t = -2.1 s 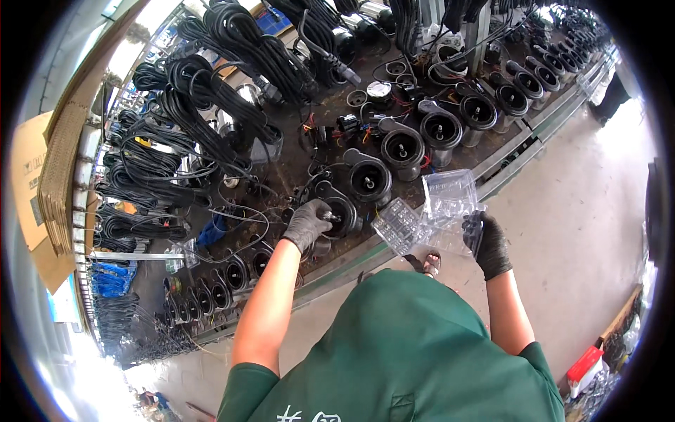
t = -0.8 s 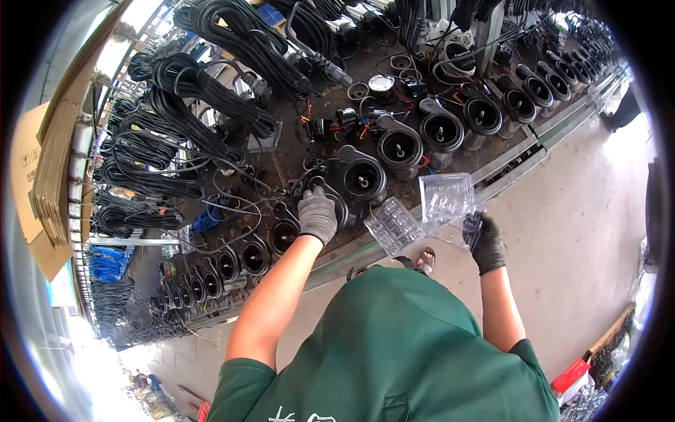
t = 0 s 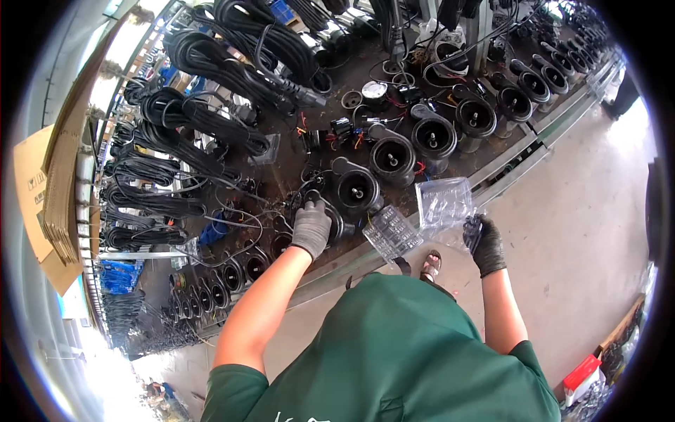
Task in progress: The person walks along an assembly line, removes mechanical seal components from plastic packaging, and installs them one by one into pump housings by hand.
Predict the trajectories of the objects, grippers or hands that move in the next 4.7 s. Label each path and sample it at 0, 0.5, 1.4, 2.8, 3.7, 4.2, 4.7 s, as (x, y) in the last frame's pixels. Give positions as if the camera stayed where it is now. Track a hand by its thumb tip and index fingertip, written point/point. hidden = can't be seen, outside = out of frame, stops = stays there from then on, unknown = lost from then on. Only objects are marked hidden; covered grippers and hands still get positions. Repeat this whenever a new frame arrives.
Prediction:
left hand: (320, 225)/(319, 222) (323, 232)/(316, 226) (314, 236)/(308, 227) (306, 223)/(306, 212) (331, 226)/(330, 219) (326, 226)/(328, 223) (324, 226)/(324, 225)
right hand: (482, 217)/(477, 215) (489, 221)/(484, 221) (487, 227)/(482, 228) (495, 224)/(490, 227) (489, 223)/(485, 226) (486, 220)/(478, 221) (494, 220)/(488, 221)

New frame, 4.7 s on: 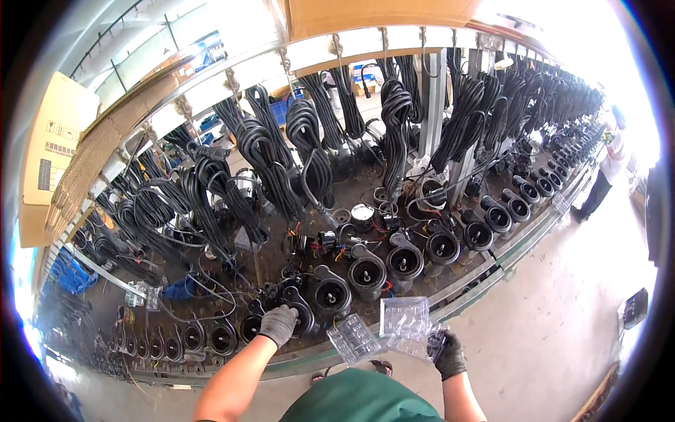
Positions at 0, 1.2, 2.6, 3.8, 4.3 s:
clear plastic tray of seals: (353, 339) (353, 339) (347, 341) (335, 349) (325, 352)
empty clear plastic tray: (420, 344) (424, 342) (425, 334) (450, 287) (445, 279)
clear plastic lid: (353, 339) (353, 339) (347, 341) (335, 349) (325, 352)
left hand: (295, 319)/(294, 317) (300, 324)/(295, 321) (341, 341)/(342, 332) (329, 358)/(324, 343) (320, 362)/(313, 349)
right hand: (447, 331)/(441, 332) (453, 330)/(447, 332) (442, 328)/(447, 321) (462, 296)/(465, 293) (451, 294)/(463, 284)

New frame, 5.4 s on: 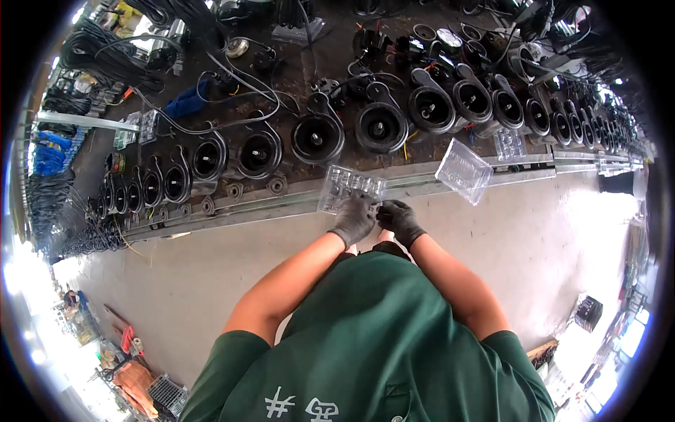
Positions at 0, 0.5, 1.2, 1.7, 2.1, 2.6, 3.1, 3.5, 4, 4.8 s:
clear plastic tray of seals: (351, 191) (350, 192) (348, 191) (348, 192) (348, 192) (346, 191) (347, 191) (349, 189) (349, 191) (369, 180)
clear plastic lid: (351, 191) (350, 192) (348, 191) (348, 192) (348, 192) (346, 191) (347, 191) (349, 189) (349, 191) (369, 180)
left hand: (373, 214)/(373, 200) (375, 212)/(372, 202) (375, 214)/(371, 199) (371, 214)/(371, 202) (375, 214)/(370, 203) (373, 207)/(372, 199) (368, 207)/(370, 200) (374, 208)/(376, 196) (365, 212)/(359, 204) (392, 200)/(381, 185)
right hand: (387, 203)/(381, 202) (389, 202)/(383, 200) (379, 205)/(377, 201) (378, 207)/(379, 201) (378, 208)/(381, 201) (373, 200)/(376, 198) (374, 195)/(382, 197) (378, 202)/(384, 195) (378, 201)/(366, 194) (390, 189)/(378, 188)

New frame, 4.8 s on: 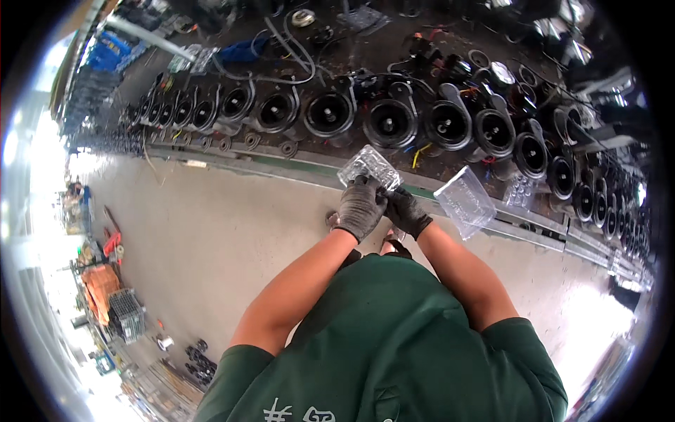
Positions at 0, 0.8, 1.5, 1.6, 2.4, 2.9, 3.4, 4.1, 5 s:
clear plastic tray of seals: (369, 173) (372, 175) (373, 177) (371, 175) (369, 175) (376, 175) (373, 175) (364, 177) (389, 176)
clear plastic lid: (369, 173) (374, 174) (375, 176) (373, 174) (371, 174) (377, 170) (373, 170) (350, 175) (321, 179)
left hand: (383, 199)/(378, 181) (389, 178)/(389, 174) (398, 179)/(397, 179) (395, 178)/(397, 172) (396, 170)/(397, 166) (392, 165)/(399, 160) (386, 173)/(389, 167) (334, 175)/(341, 173) (275, 172)/(296, 170)
right hand: (387, 190)/(377, 185) (398, 176)/(393, 180) (397, 196)/(400, 180) (393, 200)/(396, 179) (392, 197)/(394, 179) (392, 196)/(393, 176) (385, 196)/(387, 175) (375, 192)/(379, 170) (375, 171)/(369, 164)

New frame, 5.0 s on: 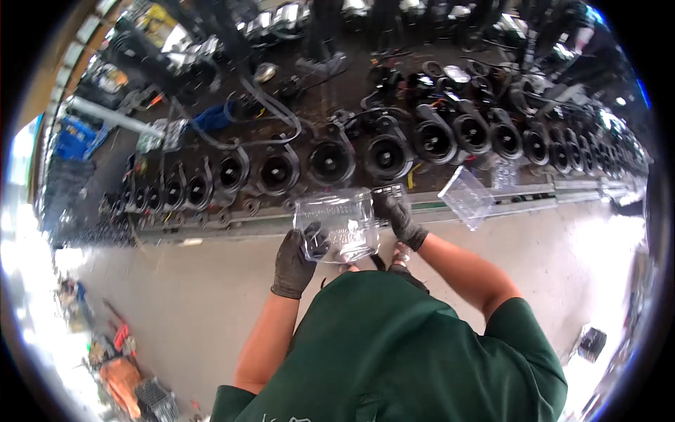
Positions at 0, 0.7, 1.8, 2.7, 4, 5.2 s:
clear plastic tray of seals: (388, 203) (373, 205) (373, 205) (375, 208) (380, 205) (394, 204)
clear plastic lid: (467, 197) (466, 199) (451, 200) (449, 194) (454, 193) (454, 193)
clear plastic lid: (336, 226) (460, 196) (447, 202) (448, 194) (454, 193) (454, 193)
left hand: (293, 233)/(310, 224) (442, 187)/(441, 176) (432, 201)/(424, 186) (348, 208)/(345, 191) (360, 204)/(356, 192) (419, 144)/(420, 137)
right hand: (378, 202)/(367, 198) (468, 208)/(477, 204) (460, 196)/(464, 181) (466, 201)/(473, 175) (397, 218)/(404, 206) (474, 285)/(475, 284)

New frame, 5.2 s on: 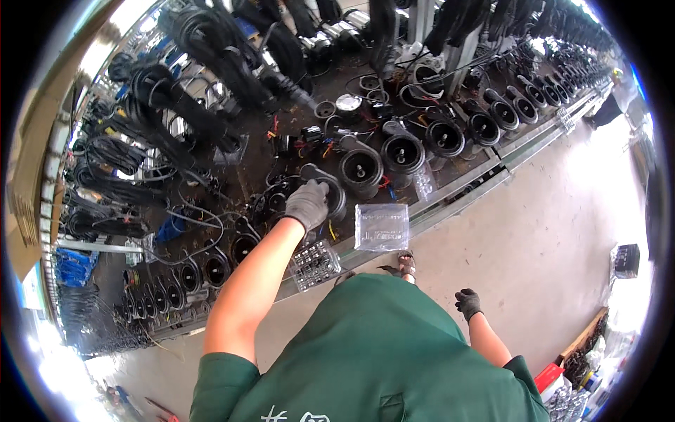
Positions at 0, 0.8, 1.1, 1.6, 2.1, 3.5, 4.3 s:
clear plastic tray of seals: (314, 265) (314, 265) (314, 265) (314, 265) (313, 264) (316, 260) (329, 261)
empty clear plastic tray: (425, 185) (425, 185) (425, 185) (423, 185) (438, 191) (473, 204) (484, 208)
left hand: (322, 200)/(324, 191) (316, 200)/(316, 199) (316, 199)/(317, 199) (317, 219)/(313, 209) (338, 279)/(328, 265) (320, 263)/(313, 262) (356, 171)/(357, 167)
right hand: (455, 292)/(459, 290) (451, 253)/(453, 248) (441, 241)/(442, 235) (414, 204)/(428, 187) (450, 201)/(452, 196) (483, 216)/(483, 213) (490, 225)/(489, 223)

